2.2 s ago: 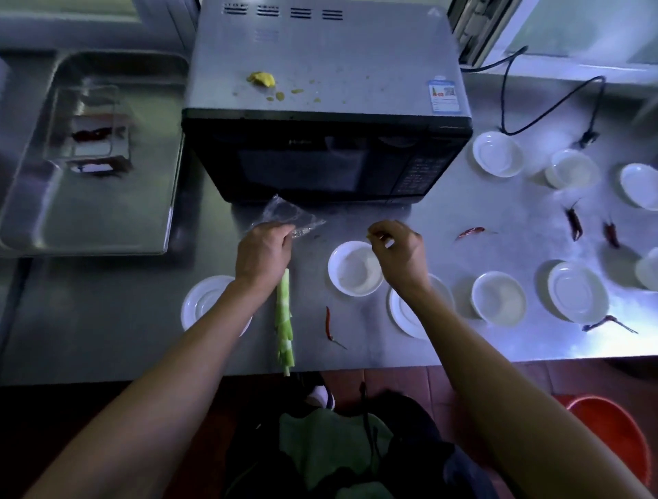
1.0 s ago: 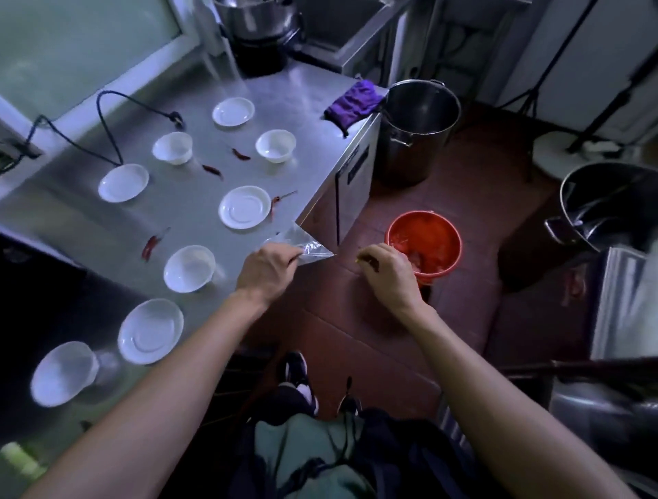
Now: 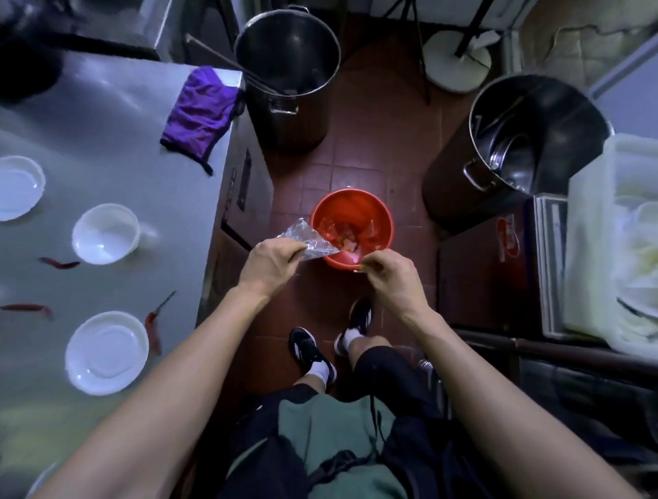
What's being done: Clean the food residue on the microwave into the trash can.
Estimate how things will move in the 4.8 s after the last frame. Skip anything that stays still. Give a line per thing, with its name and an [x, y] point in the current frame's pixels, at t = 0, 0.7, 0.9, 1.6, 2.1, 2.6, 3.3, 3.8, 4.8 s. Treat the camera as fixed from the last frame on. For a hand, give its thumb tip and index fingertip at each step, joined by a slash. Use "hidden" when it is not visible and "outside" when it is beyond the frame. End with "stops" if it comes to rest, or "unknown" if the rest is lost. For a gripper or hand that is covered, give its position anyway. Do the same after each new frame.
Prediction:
clear plastic wrapper: [308, 240] [351, 220] [348, 223] [343, 228] [338, 233] [339, 235] [339, 235] [339, 235] hidden
small yellow food scrap: [357, 271] [400, 217] [397, 219] [363, 227] [357, 225] hidden hidden hidden hidden
left hand: [300, 254]/[303, 248] [367, 200]/[368, 203] [362, 198]/[363, 201] [344, 210]/[346, 213] [336, 225]/[345, 223] [333, 230]/[339, 227] [351, 185]/[348, 182] [308, 157]/[300, 147] outside
right hand: [366, 271]/[363, 266] [405, 219]/[400, 217] [401, 220]/[397, 217] [368, 230]/[364, 227] [360, 228]/[357, 225] [354, 233]/[352, 231] [382, 198]/[377, 194] [339, 150]/[336, 143] outside

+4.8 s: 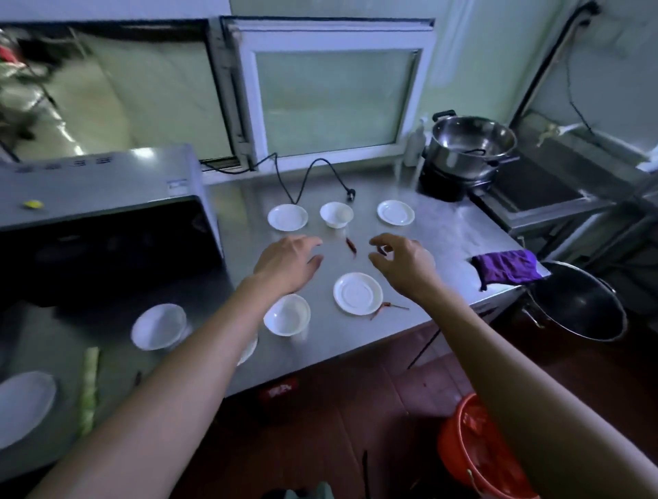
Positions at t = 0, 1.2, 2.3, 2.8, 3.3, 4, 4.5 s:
yellow food scrap: [33, 205] [33, 205] [34, 205] [89, 184] [254, 242] [460, 434] [498, 420]
left hand: [321, 255]/[318, 241] [75, 273]/[66, 263] outside [33, 210]/[40, 199] [204, 255]/[212, 237] [401, 396]/[412, 375] [450, 376]/[457, 364]
right hand: [372, 254]/[372, 244] [113, 233]/[102, 223] [24, 200]/[29, 196] [82, 181]/[91, 182] [248, 242]/[255, 246] [460, 440]/[463, 442] [498, 421]/[499, 421]

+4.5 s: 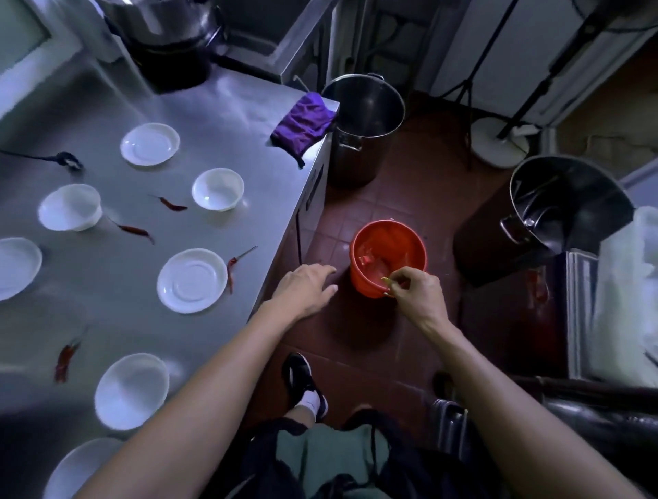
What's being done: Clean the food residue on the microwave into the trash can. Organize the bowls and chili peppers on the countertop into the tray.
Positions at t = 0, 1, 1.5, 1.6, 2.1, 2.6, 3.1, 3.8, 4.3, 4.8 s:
yellow food scrap: [388, 280] [414, 245] [405, 243] [404, 239] hidden hidden hidden hidden hidden hidden
left hand: [335, 284]/[332, 265] [394, 229]/[390, 226] [391, 234]/[387, 232] [389, 234]/[385, 232] [387, 215]/[382, 214] [326, 205]/[320, 202] [244, 275]/[236, 267] [179, 314]/[167, 301] [178, 243]/[171, 236] [155, 220]/[147, 220]
right hand: [389, 282]/[389, 282] [417, 245]/[415, 246] [412, 245]/[409, 244] [411, 247]/[408, 246] [402, 233]/[398, 231] [352, 204]/[345, 197] [301, 248]/[289, 237] [240, 270]/[226, 241] [221, 214]/[203, 184] [211, 219]/[187, 189]

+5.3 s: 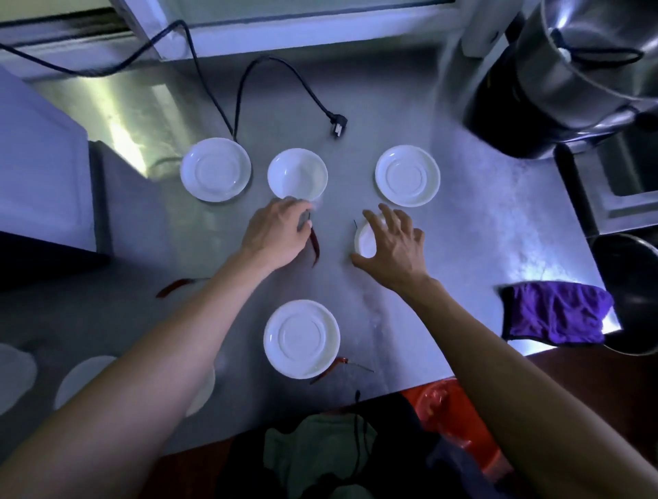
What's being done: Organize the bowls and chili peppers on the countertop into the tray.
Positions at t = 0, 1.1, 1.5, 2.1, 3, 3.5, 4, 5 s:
small white bowl: [376, 240] [359, 227] [305, 282] [66, 446] outside outside outside outside
small white bowl: [297, 176] [277, 211] [213, 314] outside outside outside outside outside
left hand: [306, 221]/[307, 208] [301, 239]/[289, 186] [251, 335]/[216, 285] outside outside outside outside outside
right hand: [353, 256]/[368, 213] [330, 246]/[347, 199] [281, 314]/[281, 255] outside/[21, 438] outside outside outside outside

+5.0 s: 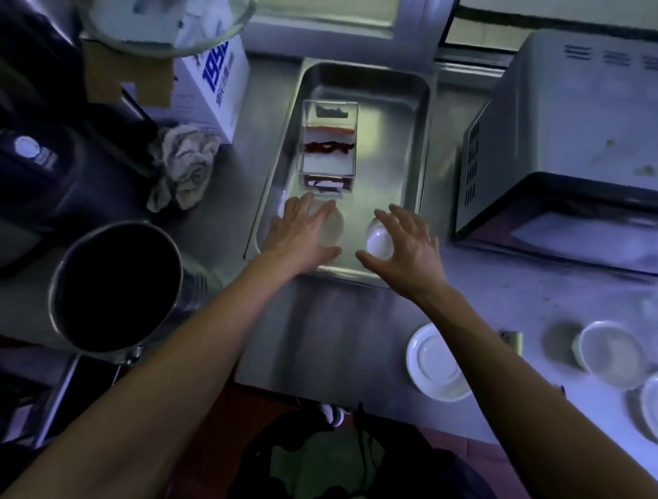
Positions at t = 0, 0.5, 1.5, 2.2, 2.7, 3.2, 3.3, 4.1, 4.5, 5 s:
small white bowl: [388, 240] [382, 215] [379, 196] [325, 176] [313, 189] [313, 183] stops
small white bowl: [318, 223] [322, 199] [325, 180] [314, 187] stops
left hand: [340, 251]/[331, 203] [339, 222]/[334, 179] [335, 201]/[335, 157] [275, 175]/[283, 163] [264, 188]/[274, 173] [269, 189]/[276, 181] [273, 194]/[280, 183] [420, 265]/[432, 251] [530, 365]/[544, 347] [612, 429]/[632, 397]
right hand: [359, 254]/[379, 211] [359, 227]/[375, 188] [356, 201]/[374, 170] [305, 185]/[315, 149] [294, 206]/[299, 170] [291, 196]/[301, 159] [299, 200]/[309, 165] [453, 308]/[475, 281] [560, 412]/[591, 386] [644, 495]/outside

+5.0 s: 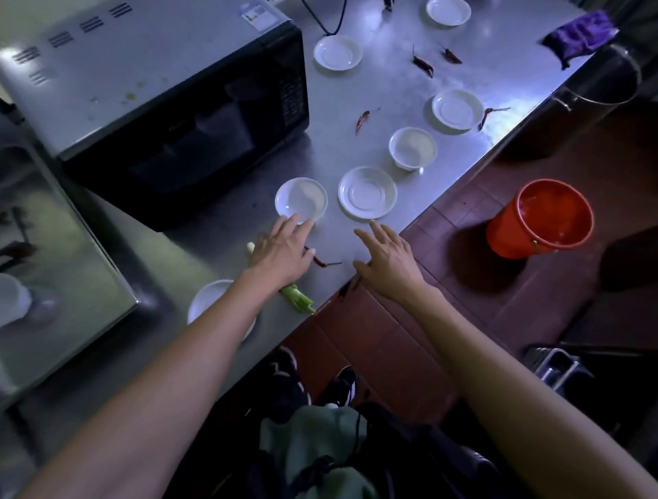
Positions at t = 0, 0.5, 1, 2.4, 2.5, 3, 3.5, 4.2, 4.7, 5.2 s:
small white bowl: [301, 201] [304, 201] [316, 186] [257, 239] [236, 264] [131, 388] [50, 401] outside outside [15, 298]
small white bowl: [412, 148] [412, 148] [412, 148] [318, 184] [295, 204] [181, 301] [95, 312] [54, 264] [29, 261] [39, 258]
left hand: [312, 247]/[308, 218] [328, 222]/[317, 179] [339, 197]/[329, 159] [299, 236]/[256, 202] [280, 260]/[232, 229] [176, 382]/[99, 368] [89, 392]/[6, 381] [12, 317]/outside [21, 292]/outside [37, 295]/outside
right hand: [356, 262]/[359, 228] [355, 225]/[354, 195] [369, 191]/[368, 166] [311, 213]/[297, 169] [289, 237]/[272, 190] [182, 344]/[145, 293] [100, 351]/[59, 303] [48, 303]/[23, 253] [16, 294]/outside [24, 289]/[12, 241]

